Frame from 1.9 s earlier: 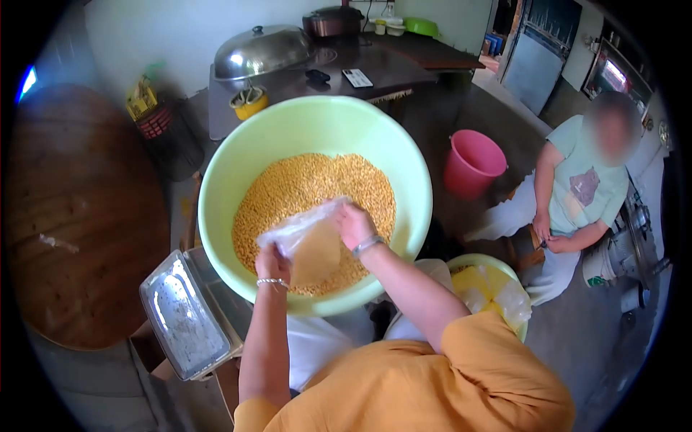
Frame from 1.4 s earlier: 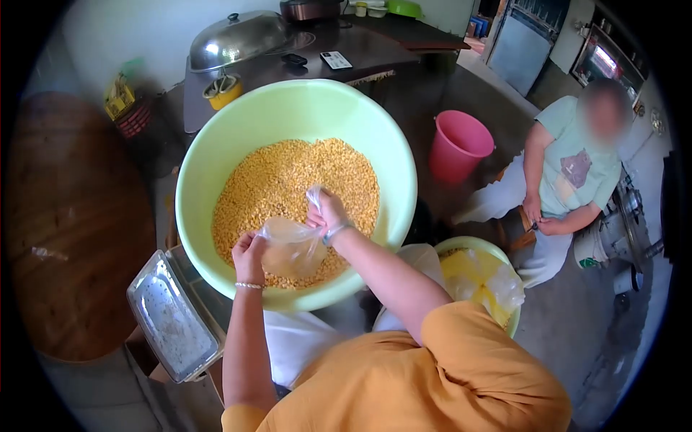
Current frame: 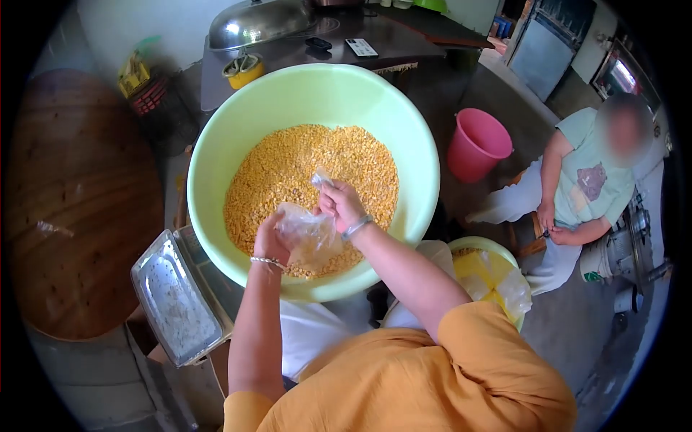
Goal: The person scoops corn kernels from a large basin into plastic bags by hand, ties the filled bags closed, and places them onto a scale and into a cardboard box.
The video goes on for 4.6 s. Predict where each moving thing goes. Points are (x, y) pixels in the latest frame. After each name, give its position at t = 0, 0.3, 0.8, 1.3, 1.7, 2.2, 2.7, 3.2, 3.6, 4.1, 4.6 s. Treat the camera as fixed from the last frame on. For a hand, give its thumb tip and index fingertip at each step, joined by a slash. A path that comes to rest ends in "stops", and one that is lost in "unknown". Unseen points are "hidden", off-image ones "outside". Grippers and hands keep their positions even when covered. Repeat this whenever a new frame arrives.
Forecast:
clear plastic bag of corn kernels: (309, 235) (313, 243) (308, 241) (310, 247) (303, 243) (313, 244) (316, 243) (315, 243) (319, 250) stops
left hand: (287, 211)/(292, 210) (291, 220)/(298, 220) (292, 209)/(288, 206) (293, 210)/(297, 215) (283, 209)/(282, 212) (303, 210)/(290, 193) (315, 251)/(310, 236) (317, 226)/(319, 221) (311, 232)/(307, 234) (307, 227)/(309, 213) (296, 216)/(308, 218)
right hand: (323, 183)/(316, 186) (316, 188)/(308, 189) (308, 206)/(307, 207) (299, 215)/(295, 210) (306, 218)/(299, 219) (299, 224)/(301, 229) (303, 215)/(310, 223) (302, 213)/(305, 219) (296, 227)/(297, 225) (302, 208)/(299, 218) (300, 215)/(301, 227)

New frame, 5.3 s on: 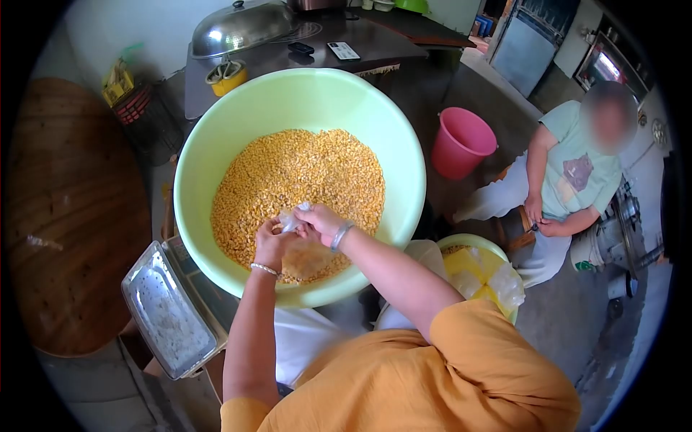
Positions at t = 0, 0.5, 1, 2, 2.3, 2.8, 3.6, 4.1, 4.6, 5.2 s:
clear plastic bag of corn kernels: (303, 252) (306, 251) (300, 253) (298, 255) (301, 259) (303, 254) (299, 242) (286, 249) (292, 248) (293, 237)
left hand: (292, 231)/(289, 222) (284, 230)/(287, 223) (285, 223)/(290, 218) (271, 228)/(274, 231) (281, 224)/(280, 227) (293, 236)/(288, 225) (288, 216)/(288, 219) (272, 212)/(274, 212) (263, 223)/(255, 218) (288, 221)/(284, 225)
right hand: (292, 209)/(293, 220) (292, 228)/(293, 229) (295, 221)/(300, 222) (292, 234)/(299, 237) (296, 229)/(298, 233) (288, 225)/(295, 229) (316, 180)/(308, 193) (301, 199)/(298, 206) (290, 222)/(288, 223) (301, 202)/(302, 204)

